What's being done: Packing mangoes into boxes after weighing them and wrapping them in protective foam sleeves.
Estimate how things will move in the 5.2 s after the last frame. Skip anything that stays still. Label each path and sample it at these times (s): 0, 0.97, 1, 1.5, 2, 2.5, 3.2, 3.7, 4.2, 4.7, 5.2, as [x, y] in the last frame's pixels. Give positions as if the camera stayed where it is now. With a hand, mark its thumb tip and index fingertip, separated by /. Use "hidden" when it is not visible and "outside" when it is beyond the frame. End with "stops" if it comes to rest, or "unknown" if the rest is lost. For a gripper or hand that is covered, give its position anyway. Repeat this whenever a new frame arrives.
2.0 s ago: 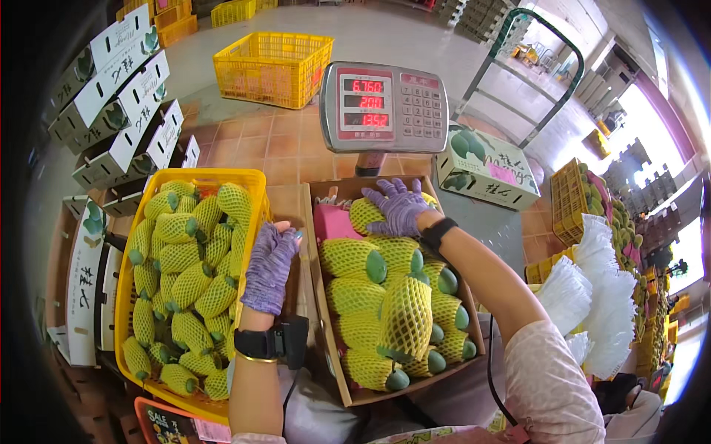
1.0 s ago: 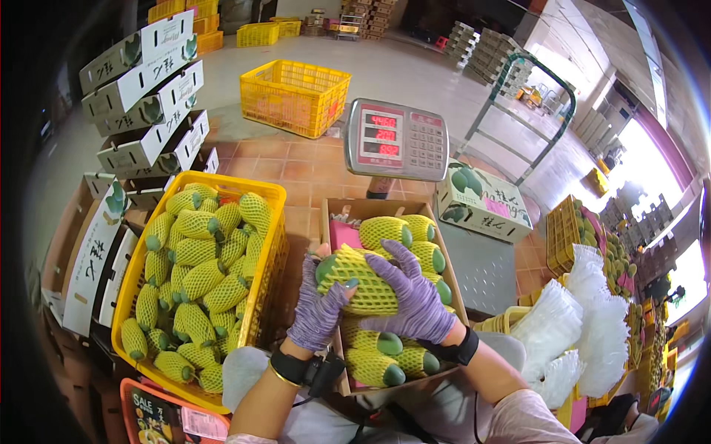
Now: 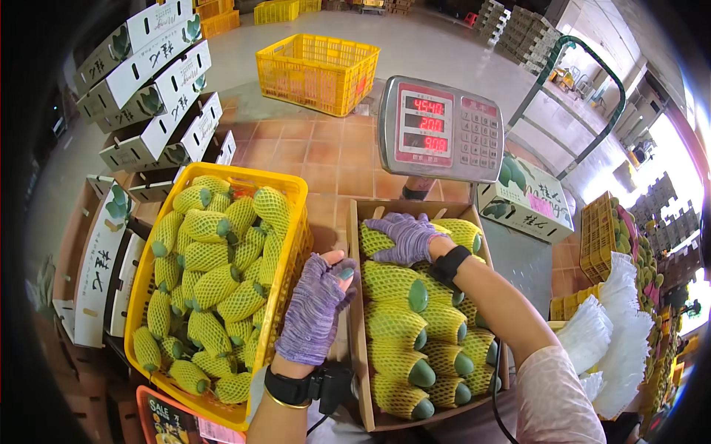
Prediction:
pink liner sheet: hidden hidden hidden outside outside outside [422, 315] [423, 312] [423, 317] [412, 317] [428, 313]
left hand: [338, 274]/[342, 258] outside outside outside outside outside [502, 315]/[492, 295] [407, 339]/[392, 297] [450, 265]/[425, 221] [438, 267]/[415, 226] [472, 350]/[477, 299]
right hand: [377, 257]/[373, 221] [542, 289]/[534, 287] [540, 289]/[534, 287] [548, 269]/[538, 263] [549, 271]/[537, 265] [548, 274]/[538, 267] [517, 316]/[500, 297] [482, 343]/[482, 323] [457, 260]/[465, 222] [447, 258]/[455, 227] [575, 403]/[576, 401]

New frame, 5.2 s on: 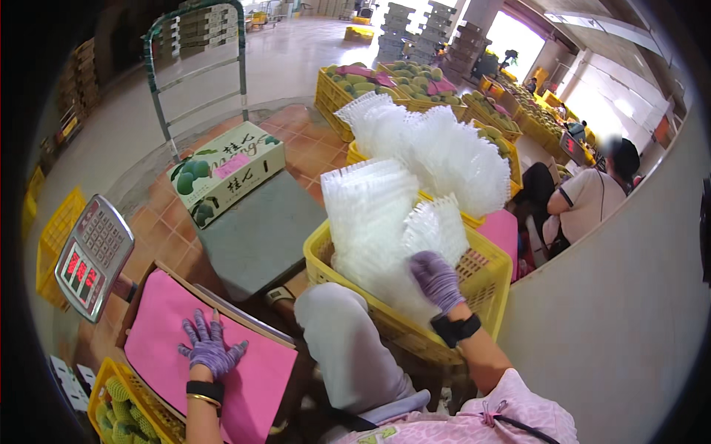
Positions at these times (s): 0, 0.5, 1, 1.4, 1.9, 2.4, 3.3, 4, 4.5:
pink liner sheet: [209, 353] [280, 390] stops
white foam net sheet: [433, 239] [433, 254] [475, 264] [445, 262] [188, 353] [183, 372] [191, 358] [196, 355] [192, 374]
left hand: [248, 346]/[214, 312] [230, 416]/[191, 392] [226, 428]/[207, 410] [379, 402]/[320, 365] [201, 404]/[177, 402] [238, 403]/[196, 404] [262, 403]/[229, 403] [254, 397]/[212, 405] [270, 394]/[242, 376]
right hand: [411, 264]/[413, 260] [441, 277]/[432, 280] [491, 283]/[478, 286] [477, 226]/[449, 239] [147, 351]/[139, 322] [183, 384]/[160, 352] [162, 369]/[145, 351] [176, 328]/[159, 296] unknown

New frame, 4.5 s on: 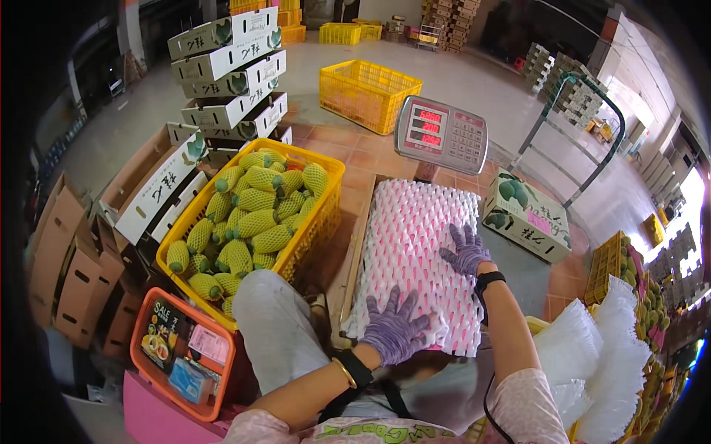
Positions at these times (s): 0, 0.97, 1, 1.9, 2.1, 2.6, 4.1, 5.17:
black SALE flyer: [163, 333] [163, 333] [158, 338] [174, 332] [172, 331] [173, 324] [433, 265] [428, 258]
printed mango box lid: [152, 181] [152, 181] [152, 181] [152, 181] [152, 181] [152, 181] [152, 181] [272, 122]
left hand: [422, 338]/[428, 309] [179, 296]/[169, 296] [178, 308]/[166, 305] [184, 357]/[178, 348] [177, 348]/[174, 346] [172, 340]/[167, 340] [209, 174]/[193, 156] [143, 182]/[168, 173]

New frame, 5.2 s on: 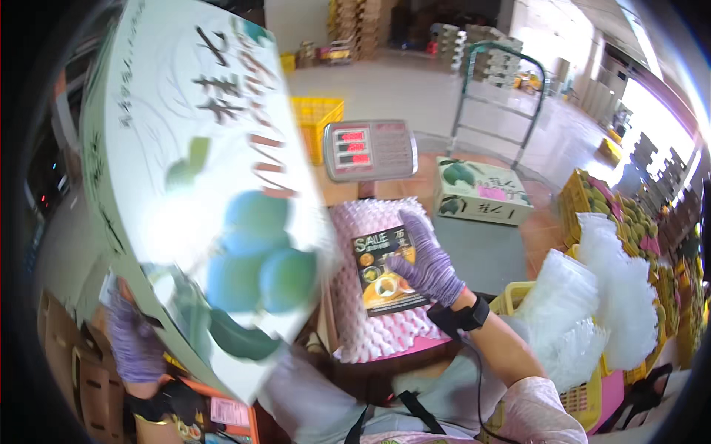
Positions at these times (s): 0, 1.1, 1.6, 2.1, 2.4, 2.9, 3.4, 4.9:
printed mango box lid: [211, 194] [397, 257] [391, 270] [385, 252] [382, 258] [384, 266] [383, 284] [382, 280]
left hand: [120, 286]/[138, 271] [341, 291]/[339, 289] [319, 272]/[313, 264] [307, 207]/[327, 217] [309, 218]/[322, 224] [311, 207]/[315, 214] [348, 329]/[331, 292] [349, 343]/[335, 323]
right hand: [386, 262]/[406, 213] [480, 307]/[462, 302] [467, 309]/[452, 308] [466, 326]/[457, 320] [466, 323]/[455, 321] [461, 305]/[447, 307] [460, 316]/[460, 295] [462, 288]/[457, 282]

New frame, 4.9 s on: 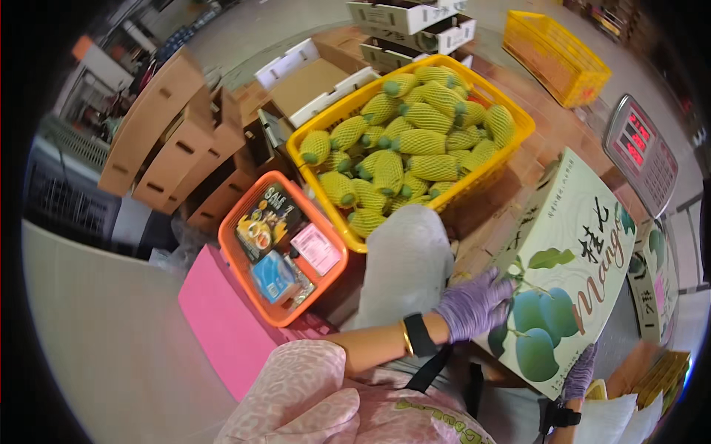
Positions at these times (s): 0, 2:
printed mango box lid: [561, 272] [585, 296]
pink shipping label: [315, 249] [519, 301]
left hand: [499, 306]/[507, 275] [468, 346]/[475, 340]
right hand: [589, 347]/[589, 335] [515, 349]/[536, 326]

